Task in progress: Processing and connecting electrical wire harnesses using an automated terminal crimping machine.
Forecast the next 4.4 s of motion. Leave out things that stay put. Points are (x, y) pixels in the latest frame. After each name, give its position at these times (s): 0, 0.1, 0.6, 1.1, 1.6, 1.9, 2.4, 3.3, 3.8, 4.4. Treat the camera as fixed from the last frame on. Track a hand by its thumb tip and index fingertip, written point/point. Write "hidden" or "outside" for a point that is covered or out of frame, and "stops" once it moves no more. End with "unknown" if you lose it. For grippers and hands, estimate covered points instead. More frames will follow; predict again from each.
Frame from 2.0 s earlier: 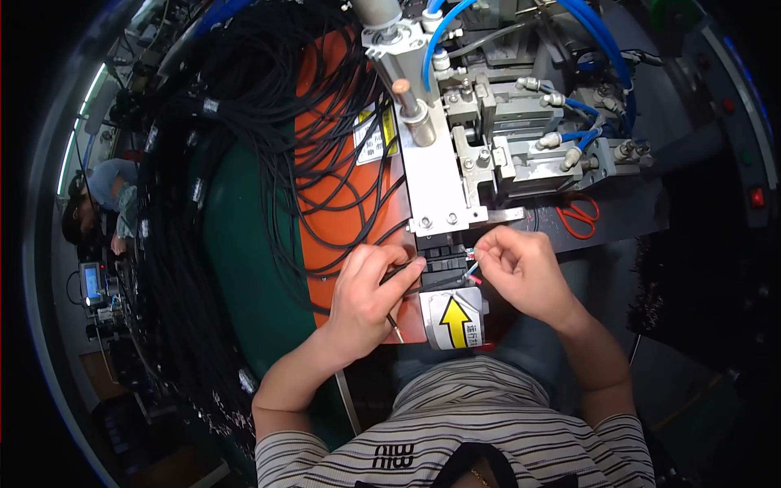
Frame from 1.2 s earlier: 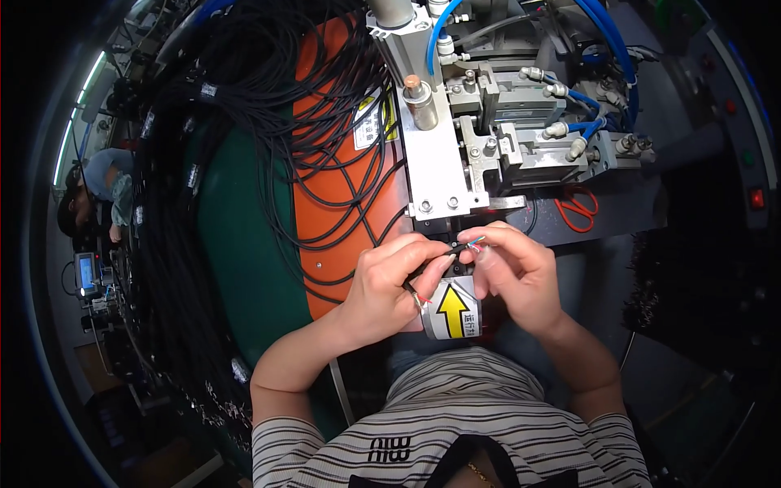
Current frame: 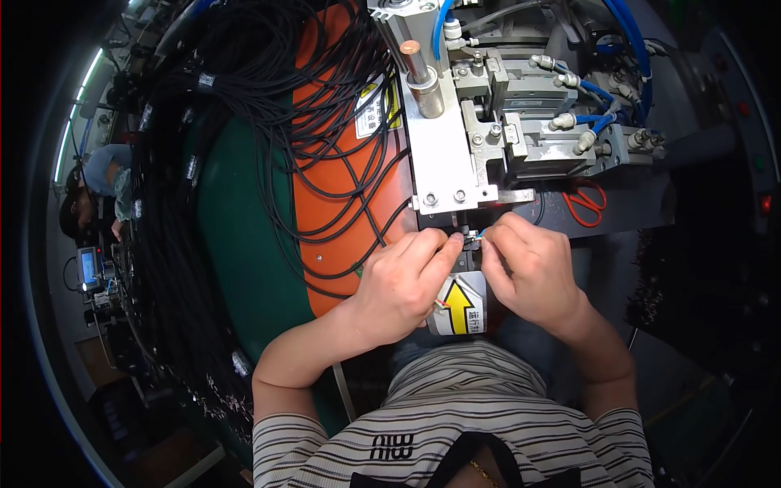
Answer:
black cable with colored wire ends: (465, 239) (466, 238) (470, 231) (457, 234) (423, 240) (402, 244) (365, 250) stops
black cable with colored wire ends: (437, 301) (439, 300) (423, 291) (408, 281) (392, 272) (418, 263) (463, 244) (472, 245) (471, 245) (470, 255)
left hand: (440, 272)/(458, 238) (442, 270)/(462, 235) (445, 275)/(477, 234) (421, 267)/(450, 240) (397, 242)/(400, 222) (417, 273)/(422, 261) (442, 259)/(445, 248) (456, 260)/(461, 249) (458, 260)/(460, 258) (456, 273)/(456, 276)
right hand: (487, 243)/(491, 241) (487, 243)/(490, 239) (489, 238)/(489, 233) (472, 232)/(476, 228) (426, 298)/(425, 272) (441, 269)/(438, 252) (483, 249)/(465, 235) (485, 246)/(472, 239) (486, 247)/(475, 239) (482, 252)/(477, 251)

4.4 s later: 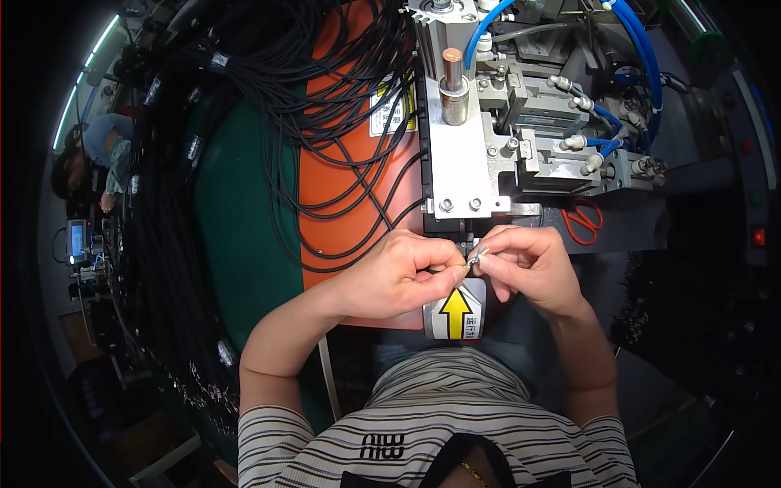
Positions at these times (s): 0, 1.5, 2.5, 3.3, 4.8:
black cable with colored wire ends: (470, 262) (475, 240) (366, 232) (366, 232) hidden
loose bunch of black cables with metal plugs: (348, 67) (348, 67) (386, 41) (365, 17) (282, 7)
left hand: (456, 279)/(456, 283) (439, 272)/(465, 243) (433, 8)/outside outside outside
right hand: (483, 261)/(478, 259) (490, 240)/(491, 238) (409, 315)/(413, 303) (418, 317)/(422, 307) (426, 303)/(427, 298)

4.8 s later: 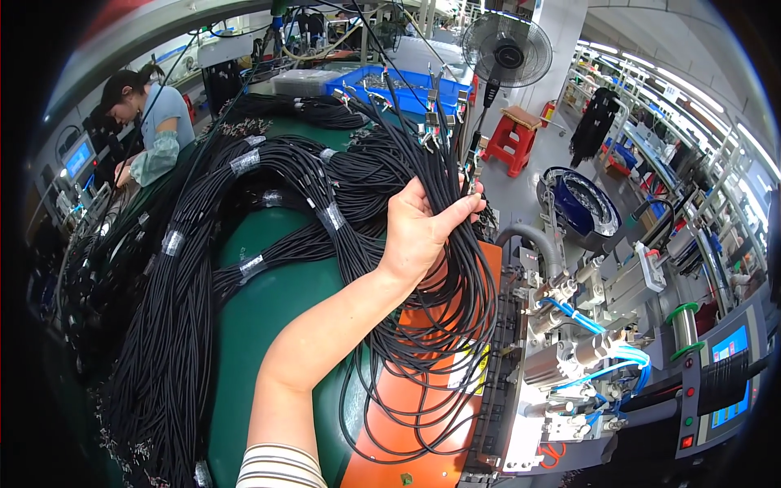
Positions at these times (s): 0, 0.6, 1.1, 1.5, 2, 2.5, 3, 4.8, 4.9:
loose bunch of black cables with metal plugs: (454, 250) (377, 242) (407, 255) (415, 233) stops
left hand: (475, 199)/(468, 180) (358, 140)/(340, 137) (448, 294)/(453, 259) (293, 330)/(281, 326) (113, 342)/(99, 328) (99, 347)/(87, 333) (99, 350)/(88, 340) unknown
right hand: outside outside outside (472, 480)/(474, 478) (472, 473)/(475, 468) (488, 468)/(491, 465) (477, 472)/(480, 469) unknown

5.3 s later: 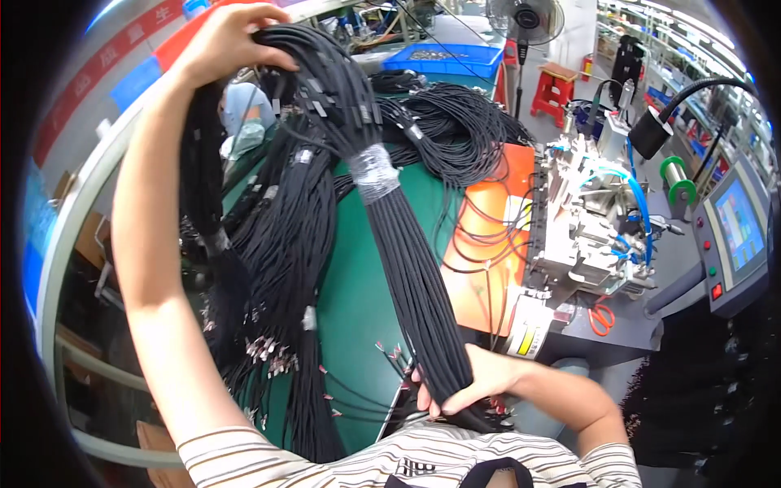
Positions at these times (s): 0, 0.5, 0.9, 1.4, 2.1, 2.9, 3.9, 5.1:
taped bundle of black cables: (342, 104) (390, 123) (408, 122) (414, 122) (421, 130) (447, 137) (489, 196) (476, 201)
left hand: (275, 60)/(287, 25) (422, 159)/(418, 192) (450, 136)/(447, 144) (453, 131)/(449, 144) (447, 154)/(437, 159) (443, 300)/(448, 297) (531, 299)/(530, 289) (525, 304)/(538, 289)
right hand: (444, 417)/(412, 378) (422, 196)/(423, 201) (423, 211)/(418, 220) (435, 263)/(456, 258) (463, 266)/(466, 265) (528, 320)/(509, 321) (547, 303)/(546, 291) (548, 298)/(545, 286)

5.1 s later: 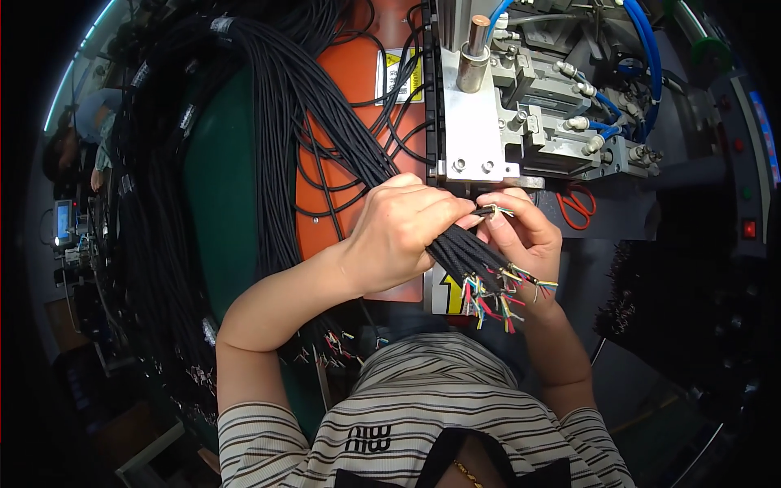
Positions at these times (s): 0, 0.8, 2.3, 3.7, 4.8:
left hand: (450, 231)/(467, 208) (463, 233)/(462, 214) (458, 234)/(463, 211) (460, 230)/(452, 215) (448, 251)/(467, 213)
right hand: (487, 218)/(479, 199) (495, 218)/(487, 201) (490, 219)/(487, 206) (480, 217)/(481, 205) (492, 223)/(495, 223)

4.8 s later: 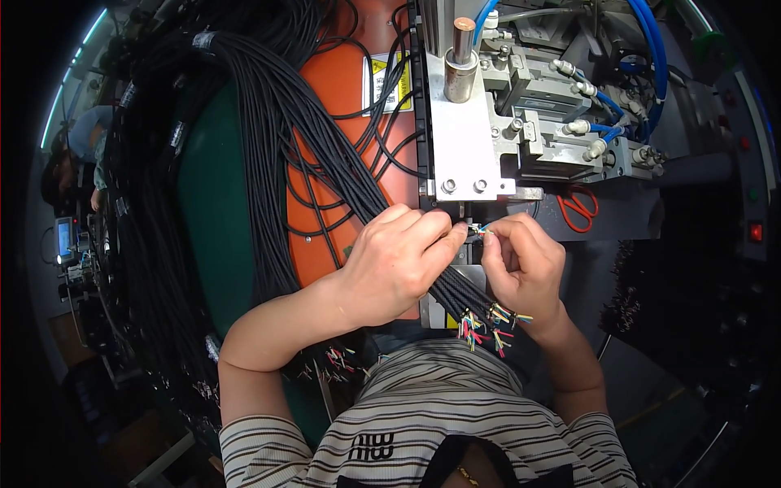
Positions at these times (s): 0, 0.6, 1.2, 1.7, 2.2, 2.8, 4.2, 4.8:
black cable with colored wire ends: (470, 228) (477, 226) (454, 230) (401, 200) stops
left hand: (444, 265)/(462, 227) (450, 265)/(475, 232) (405, 252)/(424, 229) (412, 235)/(420, 214) (450, 276)/(465, 241) (449, 270)/(468, 234) (442, 269)/(466, 233) (447, 264)/(474, 226)
right hand: (490, 234)/(493, 234) (492, 232)/(493, 226) (484, 226)/(487, 226) (496, 270)/(488, 237) (487, 266)/(486, 234) (493, 237)/(480, 228) (488, 233)/(491, 227) (491, 229)/(492, 226)

